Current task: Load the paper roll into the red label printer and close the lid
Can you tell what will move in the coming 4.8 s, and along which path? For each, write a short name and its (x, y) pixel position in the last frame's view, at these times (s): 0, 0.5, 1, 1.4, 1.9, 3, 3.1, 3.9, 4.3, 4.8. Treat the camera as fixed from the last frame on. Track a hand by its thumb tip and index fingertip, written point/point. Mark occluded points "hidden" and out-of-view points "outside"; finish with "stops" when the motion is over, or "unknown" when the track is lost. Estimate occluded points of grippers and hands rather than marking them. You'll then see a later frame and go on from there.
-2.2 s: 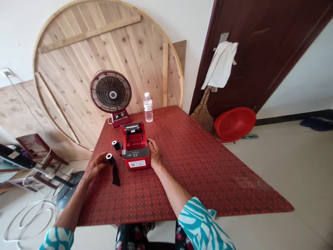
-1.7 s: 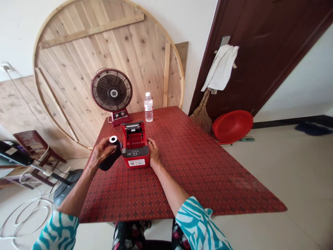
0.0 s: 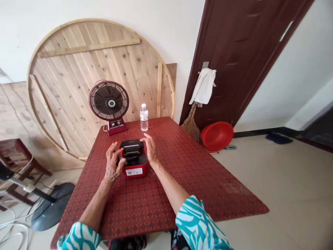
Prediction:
black paper roll with white core: hidden hidden hidden hidden hidden (131, 153) (132, 154) (108, 145) (110, 164) (110, 165)
red label printer's black-topped lid: (132, 146) (132, 147) (130, 137) stops
left hand: (123, 159)/(123, 149) (119, 159)/(124, 154) (121, 158)/(120, 152) (121, 158)/(120, 152) (122, 160)/(123, 154) (135, 152)/(137, 153) (137, 152)/(137, 153) (113, 147)/(108, 141) (114, 165)/(110, 160) (115, 155)/(112, 150)
right hand: (147, 138)/(140, 141) (147, 150)/(140, 149) (149, 151)/(144, 147) stops

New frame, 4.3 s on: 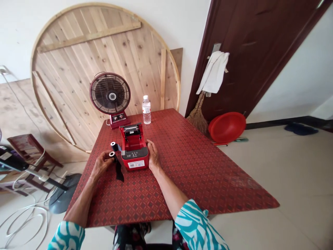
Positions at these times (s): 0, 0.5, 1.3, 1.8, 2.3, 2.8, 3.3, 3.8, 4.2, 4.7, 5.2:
black paper roll with white core: (114, 146) (114, 146) (135, 141) (133, 146) stops
red label printer's black-topped lid: (132, 131) (132, 131) (132, 131) (132, 131) (131, 131) (133, 142) (131, 131) stops
left hand: (116, 158)/(112, 153) (117, 148)/(114, 143) (135, 144)/(138, 141) (137, 142)/(137, 143) (128, 155)/(132, 152) (120, 152)/(127, 148) (118, 150)/(120, 144) (124, 152)/(123, 146) (125, 153)/(125, 149) (124, 154)/(124, 148) (134, 146)/(138, 147)
right hand: (149, 143)/(146, 141) (149, 143)/(145, 141) (148, 143)/(145, 140) (148, 142)/(145, 139) (145, 124)/(142, 122) (150, 142)/(141, 142) (154, 143)/(150, 137) (150, 144)/(146, 141) stops

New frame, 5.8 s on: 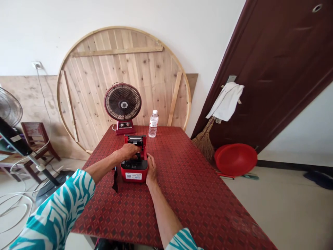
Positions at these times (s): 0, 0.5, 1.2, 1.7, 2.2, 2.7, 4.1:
black paper roll with white core: (111, 163) (111, 163) (111, 163) (129, 151) (138, 152) (133, 157) hidden
black paper roll with white core: (135, 154) (115, 147) (116, 151) stops
red label printer's black-topped lid: (135, 140) (135, 140) (135, 140) (135, 140) (135, 140) (135, 140) (134, 149)
left hand: (135, 158)/(138, 155) (115, 148)/(115, 145) (113, 167)/(113, 160) (126, 154)/(128, 146) (133, 154)/(138, 153) (132, 159)/(136, 158) (119, 157)/(124, 155)

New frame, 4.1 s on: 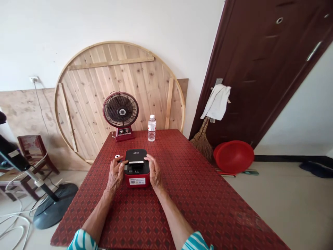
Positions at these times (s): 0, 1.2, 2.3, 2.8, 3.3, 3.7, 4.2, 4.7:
black paper roll with white core: hidden hidden (137, 165) (136, 162) (138, 157) (114, 167) (114, 172) (114, 172)
black paper roll with white core: (118, 158) (118, 158) (118, 158) (118, 158) (118, 158) (118, 158) (118, 158) (114, 151)
red label printer's black-topped lid: (136, 156) (136, 146) stops
left hand: (122, 165)/(127, 163) (125, 168)/(126, 161) (129, 160)/(129, 157) (137, 166)/(139, 166) (135, 159)/(140, 153) (116, 168)/(112, 163) (115, 161)/(114, 157) (116, 153)/(118, 148)

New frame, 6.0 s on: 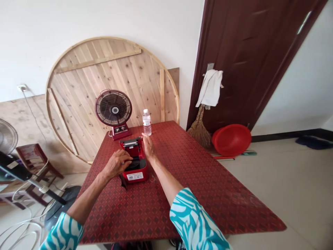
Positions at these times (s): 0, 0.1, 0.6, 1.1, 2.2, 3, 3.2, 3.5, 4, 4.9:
black paper roll with white core: (133, 160) hidden hidden hidden hidden (133, 156) (135, 157) (134, 156) (114, 152) (115, 157)
red label printer's black-topped lid: (131, 144) (132, 150) (132, 151) (131, 141) stops
left hand: (131, 160)/(133, 159) (123, 156)/(126, 152) (120, 163)/(126, 161) (122, 162)/(122, 159) (122, 166)/(120, 165) (134, 155)/(135, 154) (135, 157)/(137, 155) (134, 159)/(138, 158) (114, 153)/(112, 149) (114, 170)/(112, 166)
right hand: (144, 136)/(140, 135) (146, 143)/(140, 144) (147, 157)/(140, 153) (149, 155)/(146, 152) stops

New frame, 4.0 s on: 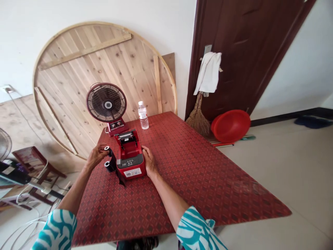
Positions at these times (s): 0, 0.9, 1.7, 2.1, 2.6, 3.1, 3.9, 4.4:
black paper roll with white core: (109, 166) (107, 167) (131, 151) (132, 148) (129, 154) (129, 156) hidden hidden
red label printer's black-topped lid: (126, 137) (126, 137) (126, 137) (126, 137) (126, 137) (125, 138) (127, 148) (129, 150)
left hand: (110, 152)/(107, 147) (110, 169)/(108, 165) (128, 152)/(132, 152) (129, 152)/(132, 147) (130, 155)/(133, 155) (129, 164)/(131, 160) (117, 164)/(120, 159) (116, 162)/(120, 158)
right hand: (143, 150)/(141, 147) (143, 151)/(141, 147) (143, 150)/(140, 147) (143, 151)/(140, 147) (143, 150)/(140, 147) (137, 130)/(135, 128) (142, 152)/(136, 150) (146, 150)/(143, 146)

